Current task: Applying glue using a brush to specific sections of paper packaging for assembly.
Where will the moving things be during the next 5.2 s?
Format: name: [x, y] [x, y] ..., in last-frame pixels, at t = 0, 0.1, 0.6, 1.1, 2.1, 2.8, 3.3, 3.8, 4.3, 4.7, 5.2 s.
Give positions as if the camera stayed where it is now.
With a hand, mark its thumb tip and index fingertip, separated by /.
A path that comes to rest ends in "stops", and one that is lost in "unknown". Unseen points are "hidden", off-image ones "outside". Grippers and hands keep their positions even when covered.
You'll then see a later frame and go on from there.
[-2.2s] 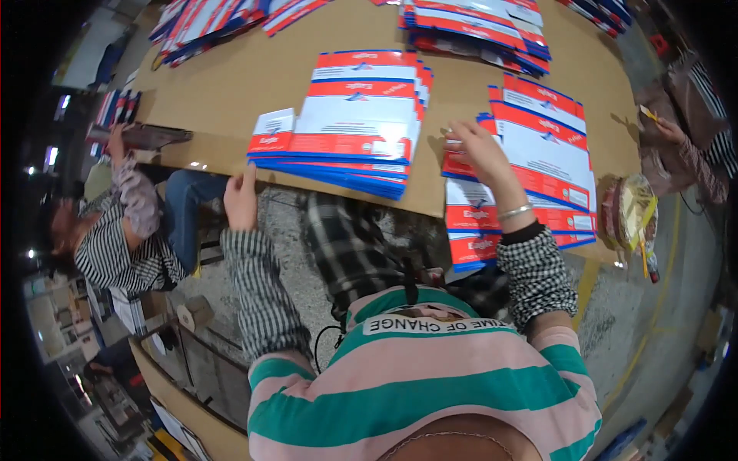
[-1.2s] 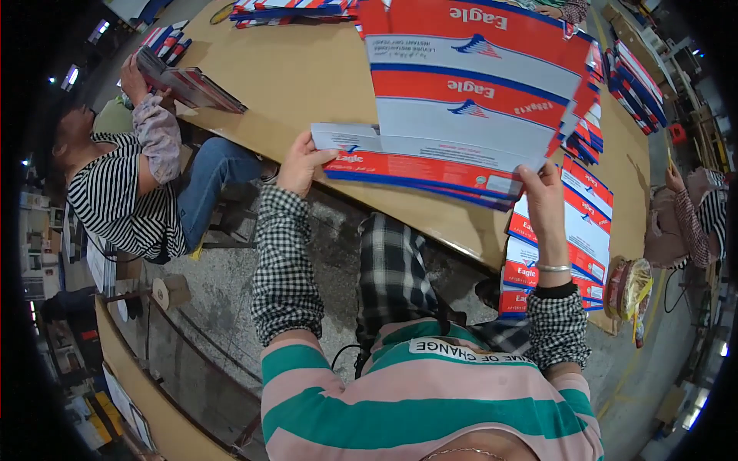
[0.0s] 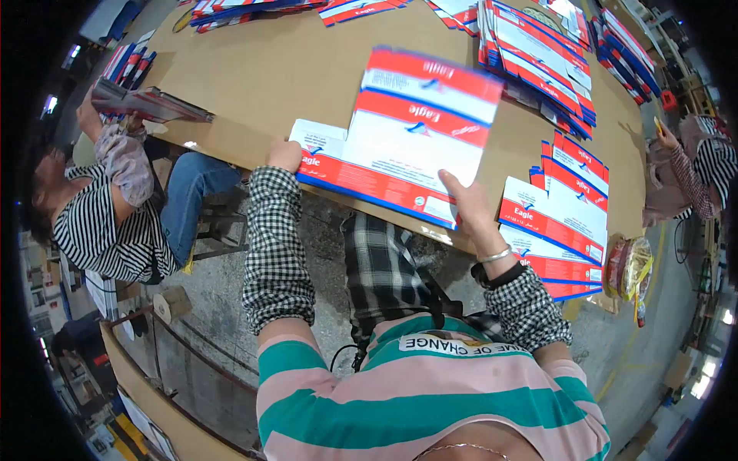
stack of flat Eagle cartons: [563, 228] [563, 228] [563, 228] [567, 245] [542, 224] [540, 219] [546, 218] [549, 214] [546, 204] [539, 207] [547, 221]
flat red, white and blue carton: [573, 207] [573, 207] [573, 207] [585, 220] [563, 207] [555, 218] [560, 213] [561, 213] [559, 201] [553, 203] [560, 218]
left hand: [289, 143]/[293, 144] [292, 146]/[290, 149] [274, 141]/[281, 134] [270, 140]/[262, 139] [482, 226]/[471, 224] [469, 222]/[452, 203] [481, 201]/[468, 186] [480, 211]/[462, 190] [477, 205]/[456, 179] [468, 206]/[454, 184] [508, 219]/[509, 198]
right hand: [446, 170]/[456, 166] [446, 170]/[447, 175] [437, 170]/[441, 199] [554, 200]/[539, 205] [566, 240]/[580, 244] [570, 254]/[575, 247] [572, 251]/[576, 244] [573, 255]/[578, 243] [584, 240]/[584, 237] [574, 243]/[571, 241] [579, 245]/[592, 237]

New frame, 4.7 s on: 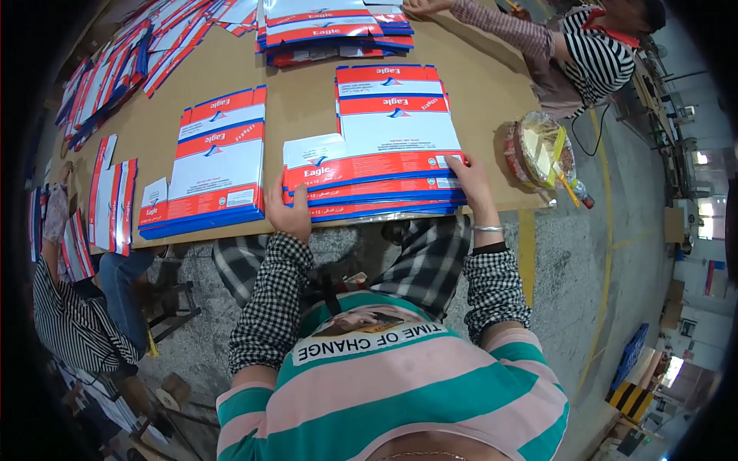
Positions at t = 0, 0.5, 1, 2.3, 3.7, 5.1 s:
stack of flat Eagle cartons: [392, 143] [400, 153] [403, 158] stops
yellow glue brush: [568, 188] [568, 188] [568, 188] [568, 188] [544, 181] [535, 132]
flat red, white and blue carton: [397, 131] [404, 142] stops
left hand: [302, 184]/[282, 171] [328, 177]/[322, 156] [328, 164]/[328, 138] [310, 156]/[313, 158] [319, 154]/[318, 156] [318, 154]/[318, 155]
right hand: [450, 157]/[452, 156] [453, 156]/[468, 141] [399, 179]/[418, 154] [555, 197]/[551, 192] [561, 201]/[550, 203] [538, 123]/[536, 127]

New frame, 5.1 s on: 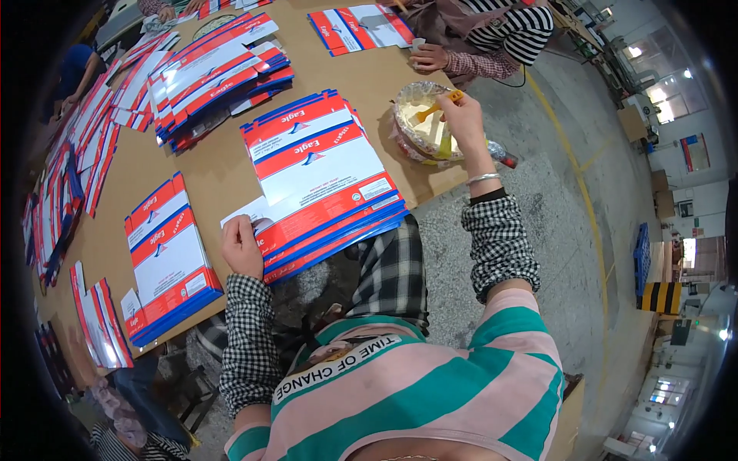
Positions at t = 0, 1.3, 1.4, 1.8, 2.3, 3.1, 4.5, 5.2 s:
yellow glue brush: [436, 107] [299, 193] [297, 193] [292, 193] [290, 196] [294, 202] [285, 199] [297, 196]
left hand: [244, 219]/[246, 219] [246, 231]/[246, 230] [247, 234]/[247, 231] stops
right hand: [439, 95]/[440, 100] [317, 164]/[308, 177] [313, 166]/[306, 178] [301, 172]/[295, 183] [300, 177]/[294, 187] [304, 187]/[297, 195] [294, 188]/[291, 195] [305, 181]/[300, 190]

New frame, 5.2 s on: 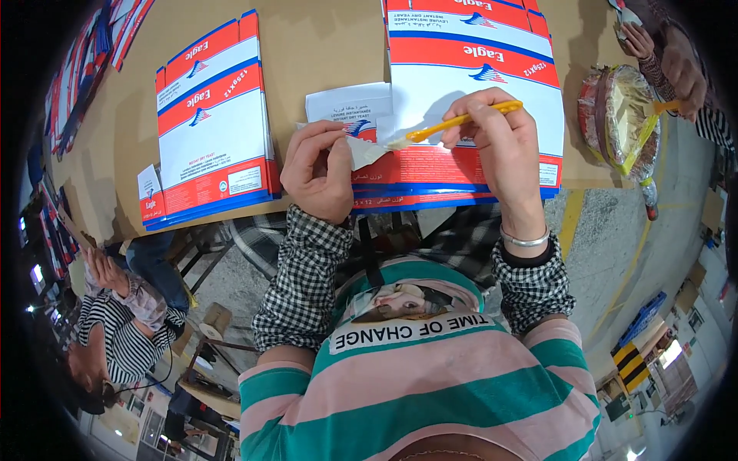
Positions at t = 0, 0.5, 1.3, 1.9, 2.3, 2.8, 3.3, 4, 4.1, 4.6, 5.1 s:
yellow glue brush: [454, 122] [452, 122] [554, 170] [566, 169] [579, 178] [595, 174] [642, 212] [604, 191] [605, 196] [574, 170] [553, 162]
flat red, white and blue carton: [475, 98] [476, 96] [461, 88] [436, 93] [436, 93] [436, 95] [366, 123] [212, 124] [213, 123] [204, 132] [204, 132]
flat red, white and blue carton: hidden hidden hidden hidden hidden hidden [435, 379] [435, 379] [435, 379] [495, 262] [513, 135]
left hand: [342, 139]/[341, 132] [341, 138]/[340, 130] [343, 99]/[334, 75] [339, 186]/[330, 179] [412, 157]/[430, 185] [401, 150]/[423, 177] [325, 206]/[350, 195] [182, 190]/[200, 190] [181, 196]/[198, 198] [381, 162]/[355, 88] [352, 75]/[351, 32]
right hand: [474, 104]/[458, 111] [473, 103]/[457, 111] [603, 172]/[586, 172] [605, 172]/[596, 171] [622, 185]/[606, 185] [632, 190]/[619, 182] [669, 232]/[658, 224] [655, 221]/[642, 214] [654, 221]/[641, 216] [623, 185]/[609, 177] [597, 167]/[581, 164]

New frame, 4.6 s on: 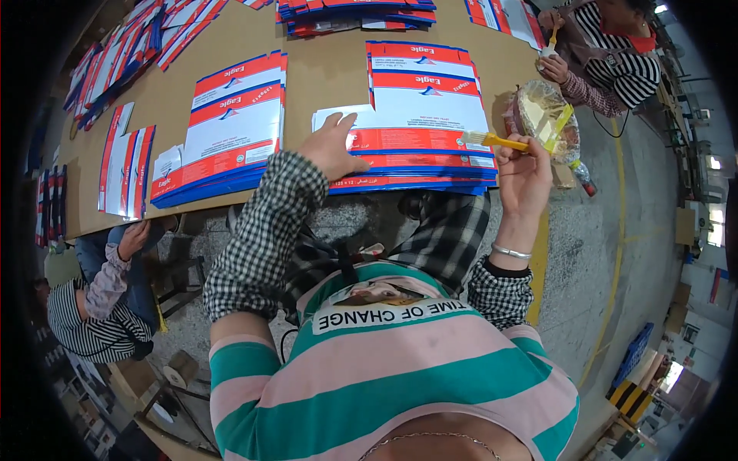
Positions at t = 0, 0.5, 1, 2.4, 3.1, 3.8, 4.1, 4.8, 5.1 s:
yellow glue brush: [498, 142] [484, 144] [487, 148] [425, 148] stops
flat red, white and blue carton: [428, 109] [435, 89] [447, 92] [457, 79] [458, 80] [458, 78] [457, 82] [461, 84] [465, 84]
left hand: [363, 165]/[349, 114] [347, 107]/[349, 80] [348, 111]/[347, 101] [349, 162]/[357, 155] stops
right hand: [537, 141]/[524, 137] [516, 139]/[504, 140] [520, 141]/[508, 144] [449, 136]/[438, 139] [448, 137]/[440, 141] [447, 140]/[438, 146] [447, 139]/[439, 144] [446, 141]/[436, 148] [447, 137]/[436, 141]

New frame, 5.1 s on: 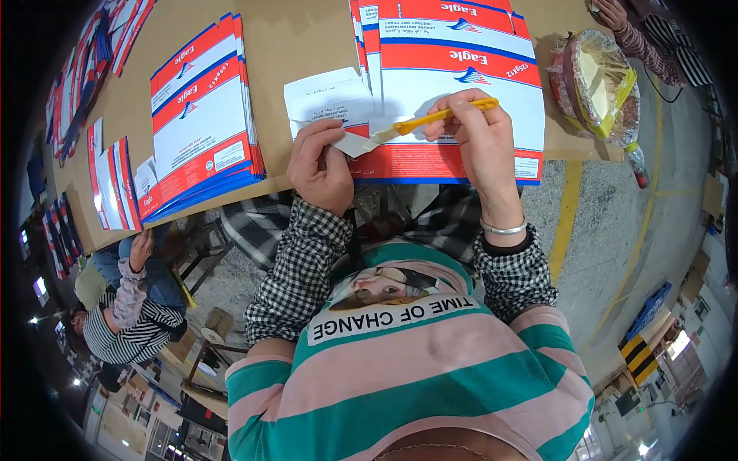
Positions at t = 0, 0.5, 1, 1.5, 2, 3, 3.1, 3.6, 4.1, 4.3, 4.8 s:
yellow glue brush: [429, 119] [430, 122] [436, 124] [423, 116] [419, 106] [541, 102] [554, 114] [632, 152] [652, 177] [651, 172] [695, 185]
flat red, white and blue carton: [461, 98] [461, 99] [461, 99] [461, 98] [458, 97] [438, 97] [435, 99] [428, 74] [408, 54] [397, 45] [362, 7]
left hand: [329, 142]/[339, 130] [330, 141]/[340, 131] [330, 141]/[340, 131] [330, 141]/[339, 130] [329, 138]/[336, 128] [349, 174]/[338, 126] [345, 178]/[335, 128] [347, 149]/[335, 116] [315, 125]/[320, 102] [295, 122]/[301, 96] [223, 144]/[222, 108]
right hand: [456, 100]/[441, 106] [452, 103]/[438, 111] [457, 105]/[443, 113] [452, 94]/[438, 103] [441, 87]/[427, 93] [588, 109]/[571, 101] [598, 130]/[586, 120] [663, 180]/[651, 166] [683, 221]/[672, 198] [683, 213]/[672, 192] [710, 198]/[717, 155]

